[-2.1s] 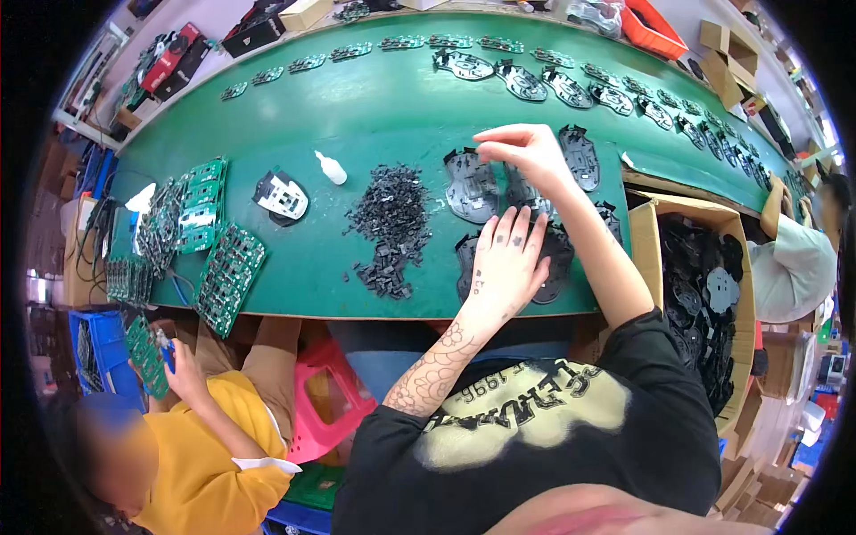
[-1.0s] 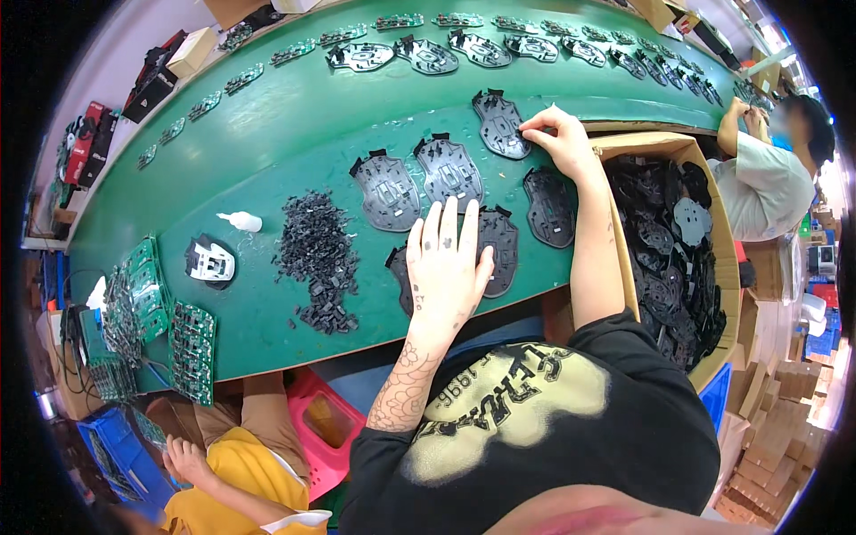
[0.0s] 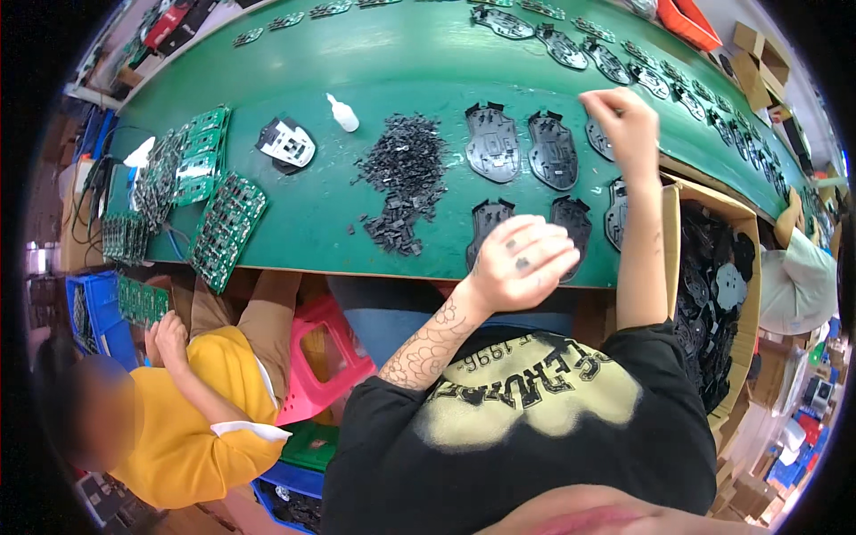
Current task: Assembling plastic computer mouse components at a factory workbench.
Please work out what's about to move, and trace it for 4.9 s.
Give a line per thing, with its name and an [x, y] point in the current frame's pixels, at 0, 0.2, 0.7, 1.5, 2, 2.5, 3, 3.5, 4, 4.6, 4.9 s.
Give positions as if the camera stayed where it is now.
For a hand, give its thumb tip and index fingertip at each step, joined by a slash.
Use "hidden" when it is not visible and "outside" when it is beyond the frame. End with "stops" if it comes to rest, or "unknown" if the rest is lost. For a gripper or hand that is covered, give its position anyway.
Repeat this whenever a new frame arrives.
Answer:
tiny black plastic piece: hidden hidden hidden hidden hidden hidden hidden hidden [444, 163] [552, 177] [591, 243]
left hand: [553, 261]/[575, 253] [524, 279]/[538, 268] [477, 302]/[491, 293] [497, 287]/[508, 290] [500, 288]/[509, 290] unknown
right hand: [587, 97]/[590, 96] [473, 146]/[470, 139] [453, 147]/[455, 138] [533, 265]/[529, 255] [524, 275]/[525, 264] [524, 273]/[526, 266] [525, 267]/[528, 260] [452, 161]/[454, 153] [451, 161]/[453, 157] [555, 184]/[557, 181] [594, 250]/[597, 234]

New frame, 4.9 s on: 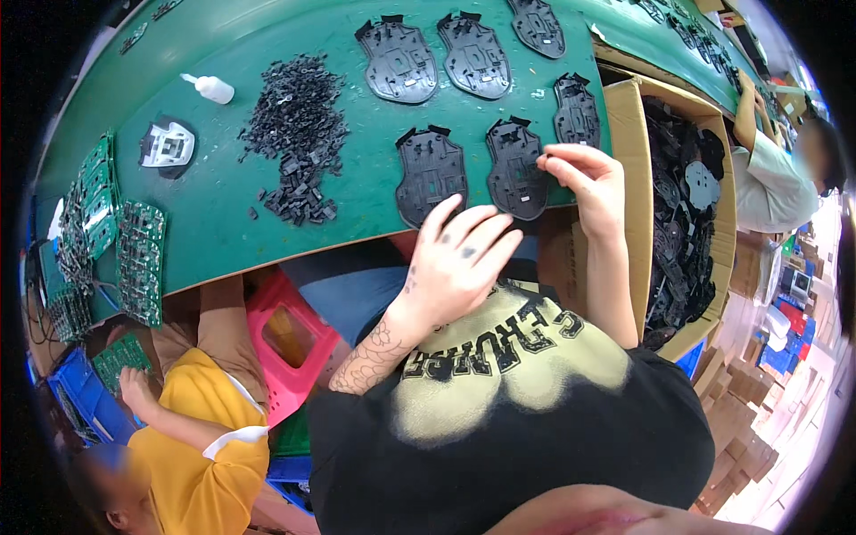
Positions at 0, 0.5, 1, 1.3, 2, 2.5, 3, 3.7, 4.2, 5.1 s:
tiny black plastic piece: [542, 156] [540, 178] [531, 180] [525, 185] [527, 183] [523, 182] hidden hidden hidden hidden
tiny black plastic piece: hidden hidden hidden hidden hidden hidden hidden [346, 81] [565, 89] [576, 147]
left hand: [485, 260]/[511, 235] [496, 231]/[523, 204] [497, 228]/[521, 204] [497, 227]/[520, 205] [502, 226]/[518, 205] [500, 224]/[525, 201] [511, 216]/[526, 186] [518, 221]/[523, 192] [514, 213]/[522, 188] [564, 235]/[575, 194]
right hand: [546, 164]/[548, 145] [546, 187]/[545, 169] [539, 185]/[537, 175] [533, 190]/[531, 178] [536, 190]/[538, 181] [528, 185]/[534, 176] [463, 92]/[461, 82] [357, 79]/[360, 71] [573, 96]/[571, 85] [580, 156]/[582, 146]

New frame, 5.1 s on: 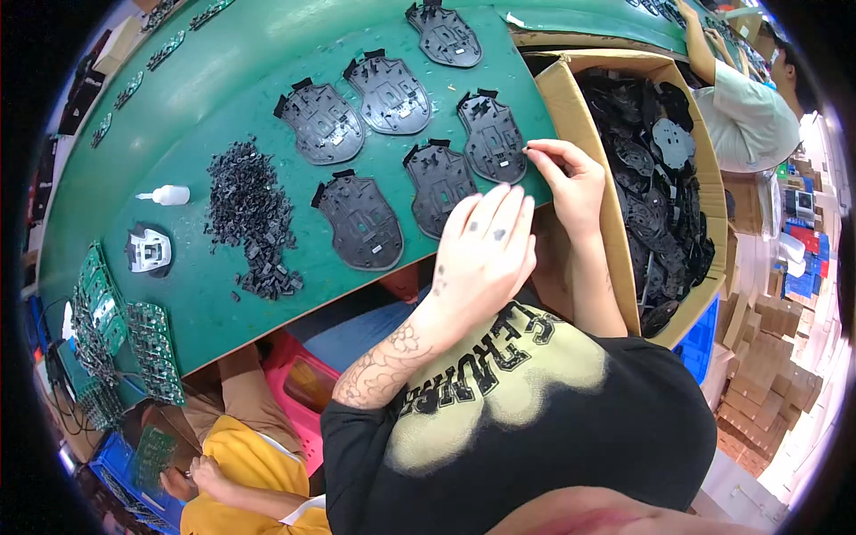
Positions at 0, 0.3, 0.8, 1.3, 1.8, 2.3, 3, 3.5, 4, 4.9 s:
small white glue bottle: [167, 195] [167, 195] [167, 195] [167, 195] [167, 195] [208, 171] [389, 73] [373, 83] stops
left hand: [527, 244]/[526, 201] [529, 226]/[526, 183] [528, 226]/[524, 184] [529, 228]/[527, 184] [227, 240]/[168, 226] [223, 169]/[204, 153] [196, 311]/[180, 297] [209, 298]/[203, 283] stops
right hand: [531, 155]/[530, 144] [528, 157]/[527, 148] [527, 156]/[526, 148] [523, 155]/[527, 147] [538, 122]/[537, 121] [400, 135]/[350, 173] [362, 62]/[378, 76] [341, 84]/[371, 88] [336, 89]/[369, 92] [333, 95]/[367, 93]

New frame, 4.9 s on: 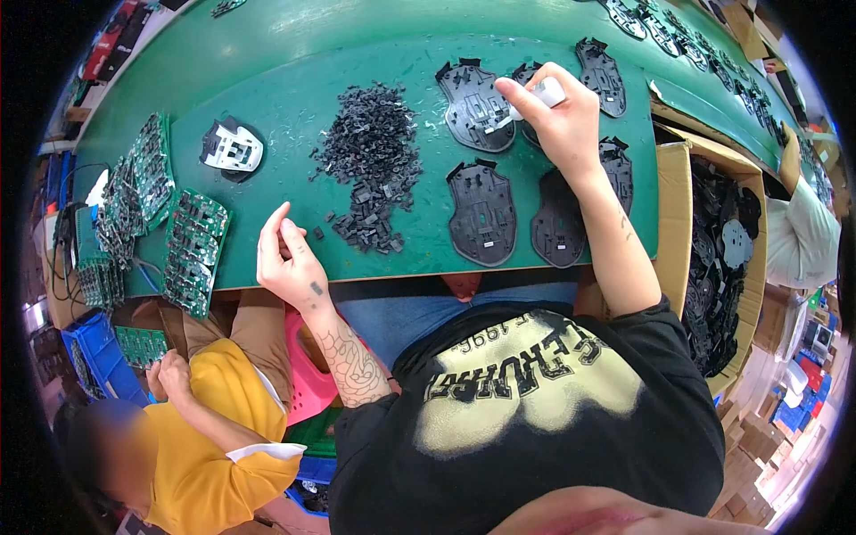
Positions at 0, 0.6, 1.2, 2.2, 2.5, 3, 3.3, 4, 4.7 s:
small white glue bottle: [539, 98] [585, 86] [610, 113] [661, 97] [650, 94] [650, 95] [648, 94] [654, 212] [659, 222]
right hand: [499, 87]/[527, 99] [549, 64]/[568, 85] [582, 93]/[598, 116] [654, 73]/[652, 90] [646, 75]/[643, 88] [643, 74]/[639, 88] [641, 73]/[638, 87] [663, 184]/[657, 201] [653, 199]/[654, 214]

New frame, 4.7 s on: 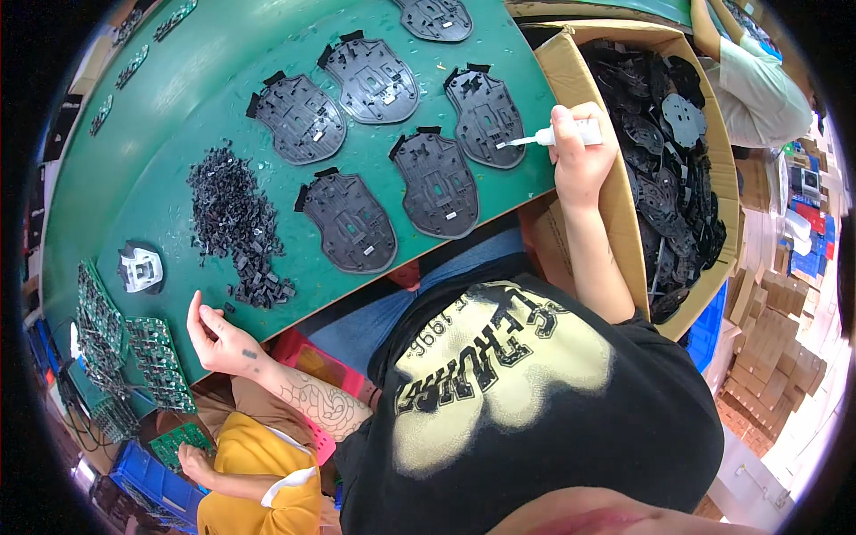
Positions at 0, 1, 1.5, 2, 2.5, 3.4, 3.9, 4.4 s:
small white glue bottle: [564, 134] [513, 192] [522, 186] [405, 227] [398, 221] [396, 218] [397, 197] [293, 140]
black plastic mouse base: [349, 221] [349, 221] [349, 221] [349, 221] [349, 221] [349, 221] [349, 221] [366, 207]
left hand: [199, 307]/[196, 293] [199, 306]/[194, 292] [200, 305]/[195, 292] [203, 303]/[197, 290] [203, 302]/[197, 288] [203, 303]/[198, 289] [200, 312]/[192, 296] [343, 184]/[306, 164]
right hand: [550, 109]/[559, 126] [488, 175]/[504, 182] [498, 169]/[511, 177] [378, 220]/[404, 209] [376, 211]/[399, 209] [370, 208]/[396, 202] [377, 190]/[393, 172] [325, 135]/[307, 109]

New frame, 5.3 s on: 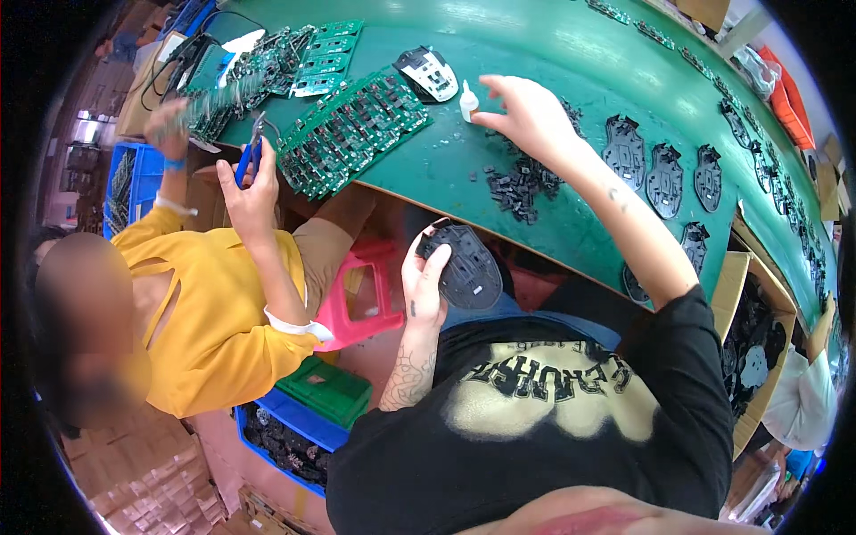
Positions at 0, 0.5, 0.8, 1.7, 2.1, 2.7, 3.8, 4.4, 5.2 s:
black plastic mouse base: [461, 265] [456, 258] [464, 246] [618, 171] [653, 167] [686, 114] [719, 116] stops
black plastic mouse base: [708, 178] [708, 178] [708, 178] [708, 178] [708, 178] [708, 178] [713, 154] [480, 160] [486, 188]
left hand: [448, 249]/[443, 223] [435, 243]/[433, 221] [438, 233]/[424, 204] [582, 151]/[566, 108] [614, 142]/[605, 98] [669, 92]/[661, 72] [709, 134]/[695, 114] [448, 134]/[427, 122] [458, 168]/[435, 153]
right hand: [484, 110]/[482, 92] [478, 176]/[483, 171] [537, 160]/[530, 154] [603, 166]/[599, 155] [628, 149]/[617, 137] [751, 153]/[752, 149] [783, 144]/[781, 129] [576, 174]/[569, 164] [552, 179]/[560, 173]

